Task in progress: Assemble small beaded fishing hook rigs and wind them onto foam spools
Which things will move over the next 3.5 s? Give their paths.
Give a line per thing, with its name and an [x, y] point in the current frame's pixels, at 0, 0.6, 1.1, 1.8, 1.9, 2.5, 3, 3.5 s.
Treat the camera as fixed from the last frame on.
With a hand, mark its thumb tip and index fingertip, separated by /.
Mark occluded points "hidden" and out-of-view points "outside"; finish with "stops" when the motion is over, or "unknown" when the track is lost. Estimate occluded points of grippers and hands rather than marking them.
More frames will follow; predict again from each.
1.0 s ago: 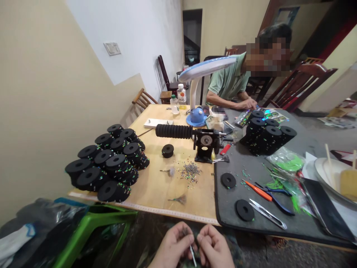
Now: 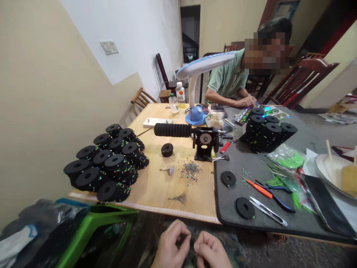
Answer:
bundle of wire-loop line stoppers with white stem: [183, 238] hidden hidden hidden hidden hidden hidden [177, 246]
left hand: [188, 236]/[188, 242] [186, 239]/[191, 246] [189, 242]/[194, 249] [195, 248]/[193, 246] [195, 247]/[193, 246] [192, 232]/[193, 236] [180, 217]/[182, 223] [196, 229]/[192, 238]
right hand: [191, 241]/[199, 250] [194, 234]/[197, 246] [196, 231]/[198, 240] [202, 231]/[203, 238] [202, 231]/[202, 238] [191, 242]/[195, 248] [196, 241]/[201, 248] [194, 239]/[199, 248]

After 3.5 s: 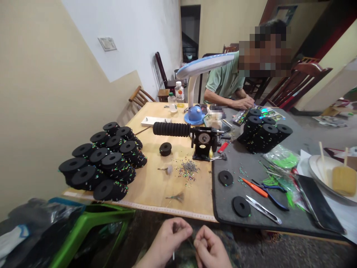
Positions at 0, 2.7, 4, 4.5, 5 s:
bundle of wire-loop line stoppers with white stem: [174, 244] [164, 191] stops
left hand: [193, 228]/[189, 236] [197, 223]/[193, 222] [193, 223]/[188, 223] [191, 227]/[192, 226] [192, 232]/[196, 220]

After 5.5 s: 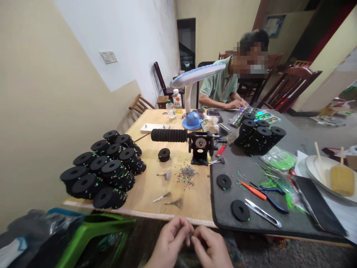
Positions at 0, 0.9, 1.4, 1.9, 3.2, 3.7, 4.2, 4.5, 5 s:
bundle of wire-loop line stoppers with white stem: [163, 197] [163, 197] [163, 197] [163, 197] [165, 202] [164, 207] [176, 224] [190, 245] [193, 251]
left hand: [191, 225]/[189, 235] [173, 221]/[169, 234] [186, 241]/[185, 249] [176, 214]/[175, 223] [161, 204]/[168, 195] [168, 200]/[163, 203] [181, 217]/[175, 219] [196, 236]/[186, 239] [200, 241]/[190, 242]
right hand: [193, 238]/[193, 248] [210, 237]/[204, 234] unknown

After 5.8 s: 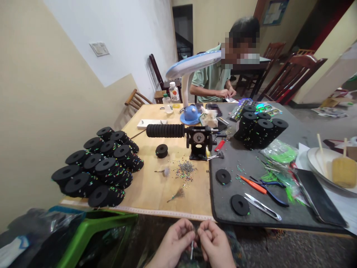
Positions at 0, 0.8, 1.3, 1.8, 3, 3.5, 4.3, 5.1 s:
bundle of wire-loop line stoppers with white stem: [193, 243] [190, 243] [191, 249] [192, 249] [187, 232] hidden hidden hidden
left hand: [197, 232]/[192, 234] [197, 230]/[191, 236] [197, 233]/[192, 239] [197, 232]/[192, 239] [193, 230]/[190, 237] [192, 230]/[190, 238] [191, 232]/[189, 239] [193, 237]/[192, 245]
right hand: [197, 225]/[200, 235] [196, 228]/[200, 240] [199, 229]/[200, 239] [198, 230]/[199, 239] [200, 233]/[203, 247] [191, 240]/[199, 250] [191, 242]/[199, 249] [194, 233]/[198, 241]

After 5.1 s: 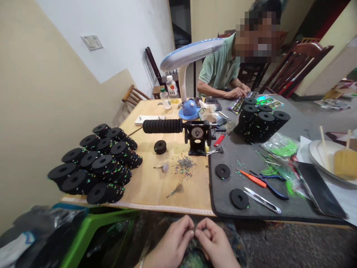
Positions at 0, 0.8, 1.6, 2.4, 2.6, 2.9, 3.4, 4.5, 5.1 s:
bundle of wire-loop line stoppers with white stem: hidden hidden hidden [181, 236] [180, 235] [173, 227] [178, 233] hidden hidden
left hand: [193, 231]/[191, 238] [200, 238]/[195, 235] [192, 221]/[193, 226] [196, 228]/[194, 228] [195, 220]/[192, 227] [189, 222]/[186, 227] [195, 219]/[190, 228] [183, 216]/[182, 225] [165, 191]/[168, 185]
right hand: [193, 227]/[198, 235] [203, 223]/[204, 232] [196, 235]/[202, 242] [197, 231]/[202, 241] [196, 231]/[202, 241] [198, 230]/[204, 241] [200, 226]/[195, 233] [181, 223]/[190, 227] [198, 210]/[199, 216]

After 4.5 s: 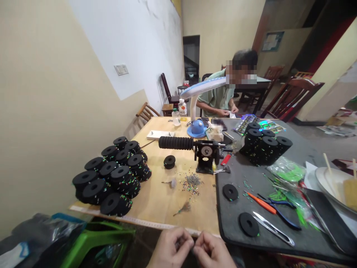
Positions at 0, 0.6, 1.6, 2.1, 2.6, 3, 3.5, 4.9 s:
fan-shaped bundle of wire-loop stoppers with dark stem: [184, 208] [184, 208] [197, 226] [207, 241] [207, 244] [208, 243] [198, 256] [197, 258]
left hand: [190, 238]/[189, 249] [173, 208]/[176, 201] [200, 224]/[194, 226] [212, 240]/[200, 244] [214, 245]/[200, 247] [210, 243]/[203, 239] [204, 251]/[198, 256] [202, 259]/[198, 260]
right hand: [189, 246]/[197, 252] [207, 231]/[206, 241] [214, 233]/[210, 243] [210, 236]/[207, 245] [206, 237]/[207, 247] [211, 238]/[209, 247] [205, 248]/[210, 262] [204, 250]/[208, 263]

